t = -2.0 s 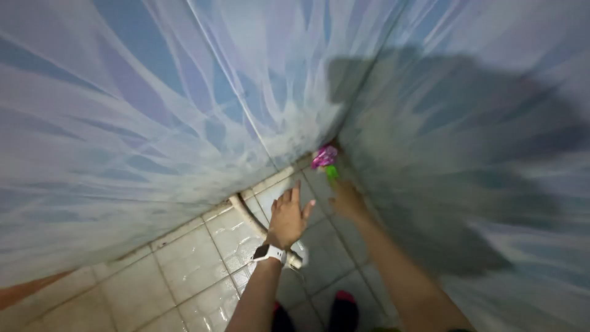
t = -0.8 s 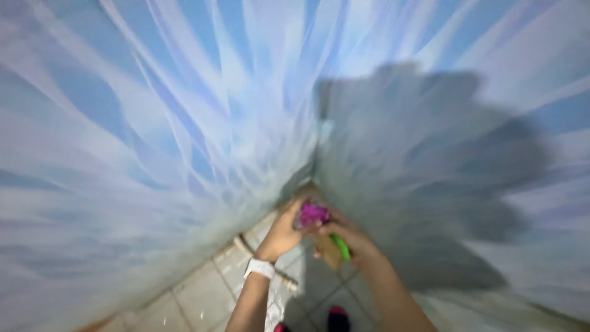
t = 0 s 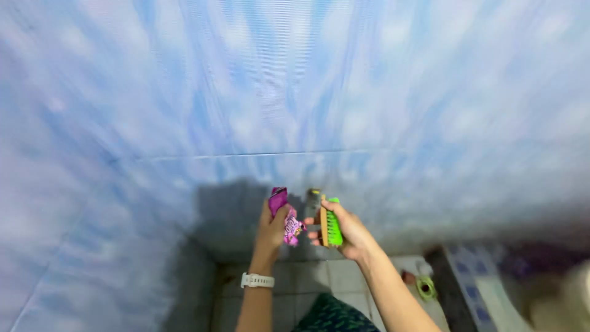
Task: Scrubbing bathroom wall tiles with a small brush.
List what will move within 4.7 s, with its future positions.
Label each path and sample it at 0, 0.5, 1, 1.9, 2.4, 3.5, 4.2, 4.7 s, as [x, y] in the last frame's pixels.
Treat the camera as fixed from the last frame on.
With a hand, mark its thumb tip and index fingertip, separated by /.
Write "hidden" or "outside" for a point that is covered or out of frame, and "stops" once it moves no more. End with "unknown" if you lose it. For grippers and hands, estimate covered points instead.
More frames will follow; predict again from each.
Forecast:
green-bristled wooden scrub brush: [331, 222] outside outside outside outside [470, 268] [453, 236] [465, 239]
magenta detergent sachet: [285, 214] outside outside hidden outside [559, 331] [530, 265] [554, 272]
left hand: [286, 206]/[286, 205] [545, 322]/[533, 309] outside outside outside [450, 257]/[436, 251] [434, 231]/[424, 230] [445, 234]/[435, 237]
right hand: [324, 200]/[317, 213] outside/[531, 315] outside outside outside outside [555, 176]/[549, 173] outside

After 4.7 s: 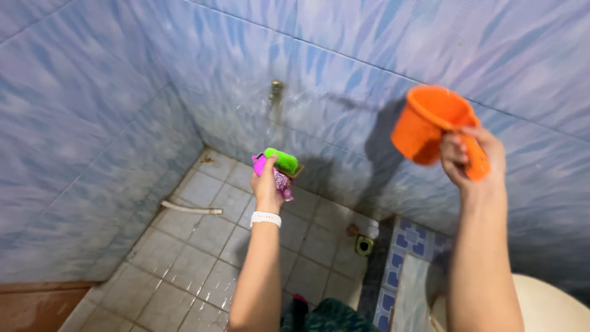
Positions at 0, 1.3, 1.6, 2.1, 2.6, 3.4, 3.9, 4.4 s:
green-bristled wooden scrub brush: [284, 162] [64, 252] [52, 252] [78, 232] [149, 183] [477, 320] outside outside
magenta detergent sachet: [273, 175] [65, 272] [53, 274] [78, 251] [140, 199] [450, 313] outside outside
orange plastic water dipper: [433, 126] [138, 3] [148, 49] [176, 12] [268, 76] outside outside outside
left hand: [274, 155]/[273, 159] [39, 256]/[43, 256] [25, 259]/[31, 259] [55, 233]/[62, 234] [133, 178]/[138, 179] [477, 302]/[478, 296] outside outside
right hand: [466, 128]/[458, 118] [141, 24]/[144, 28] [155, 38]/[154, 40] [168, 49]/[175, 44] [251, 102]/[256, 99] outside outside outside

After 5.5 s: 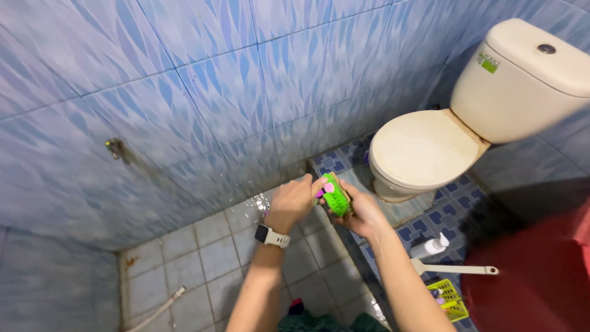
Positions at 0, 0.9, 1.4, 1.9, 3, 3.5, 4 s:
green-bristled wooden scrub brush: [336, 196] [409, 150] [459, 139] [486, 120] outside [554, 125] [453, 95]
magenta detergent sachet: [320, 194] [374, 137] [435, 125] [373, 90] stops
left hand: [322, 190]/[316, 182] [384, 153]/[376, 143] [430, 149]/[426, 145] [483, 105]/[507, 112] outside [550, 107]/[570, 120] [447, 79]/[463, 85]
right hand: [342, 180]/[327, 188] [420, 144]/[402, 139] [471, 133]/[453, 130] [576, 116]/[562, 121] outside outside outside

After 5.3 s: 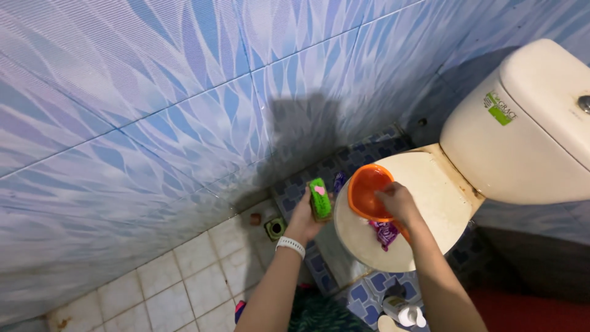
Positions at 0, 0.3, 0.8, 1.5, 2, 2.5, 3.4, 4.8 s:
green-bristled wooden scrub brush: [320, 199] [301, 195] [272, 178] [271, 173] [266, 174] [210, 188] [158, 102] [88, 83]
orange plastic water dipper: [372, 193] [388, 168] stops
left hand: [306, 188]/[324, 188] [285, 183]/[304, 181] [255, 171]/[273, 167] [253, 166]/[271, 162] [247, 166]/[266, 162] [190, 180]/[205, 171] outside [10, 149]/outside
right hand: [377, 196]/[385, 191] [362, 148]/[354, 146] [365, 163]/[361, 165] [356, 122]/[352, 125] [356, 122]/[345, 125] [228, 165]/[211, 183] [146, 92]/[170, 73] [89, 93]/[109, 77]

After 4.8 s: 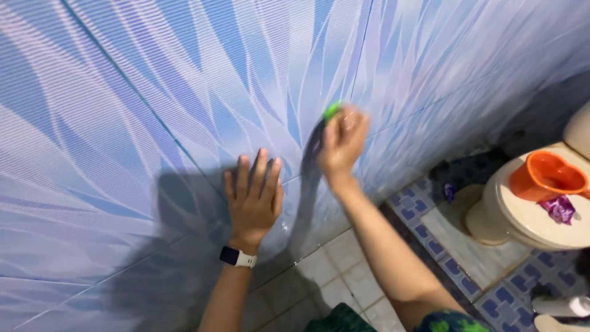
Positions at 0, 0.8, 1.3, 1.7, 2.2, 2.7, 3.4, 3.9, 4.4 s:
green-bristled wooden scrub brush: [336, 115] [335, 134] [303, 160] [309, 158] [311, 139] [312, 151] [306, 152] [288, 138] [338, 119]
left hand: [277, 179]/[276, 160] [270, 178]/[258, 157] [273, 181]/[256, 158] [277, 181]/[256, 159] [276, 183]/[255, 160] [277, 188]/[255, 165] [278, 191]/[256, 164] [279, 188]/[260, 164] [276, 184]/[249, 165]
right hand: [339, 124]/[353, 109] [325, 143]/[332, 141] [298, 164]/[311, 155] [293, 162]/[305, 148] [293, 150]/[308, 137] [288, 165]/[302, 155] [304, 156]/[315, 152] [271, 147]/[283, 134] [331, 117]/[344, 107]

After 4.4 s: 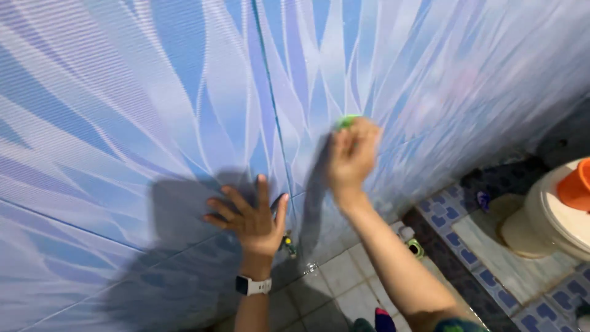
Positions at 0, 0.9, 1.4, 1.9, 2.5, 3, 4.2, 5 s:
green-bristled wooden scrub brush: [348, 126] [382, 150] [373, 168] [342, 151] [316, 158] [281, 170] [342, 127] [299, 175]
left hand: [287, 194]/[260, 176] [267, 222]/[241, 218] [256, 235]/[245, 240] [257, 236]/[248, 233] [254, 218]/[243, 206] [256, 206]/[230, 181] [271, 205]/[243, 182] [268, 201]/[237, 179]
right hand: [342, 126]/[354, 115] [397, 141]/[392, 143] [391, 160]/[380, 163] [343, 151]/[352, 146] [298, 170]/[327, 153] [268, 178]/[302, 158] [317, 136]/[354, 124] [289, 176]/[315, 165]

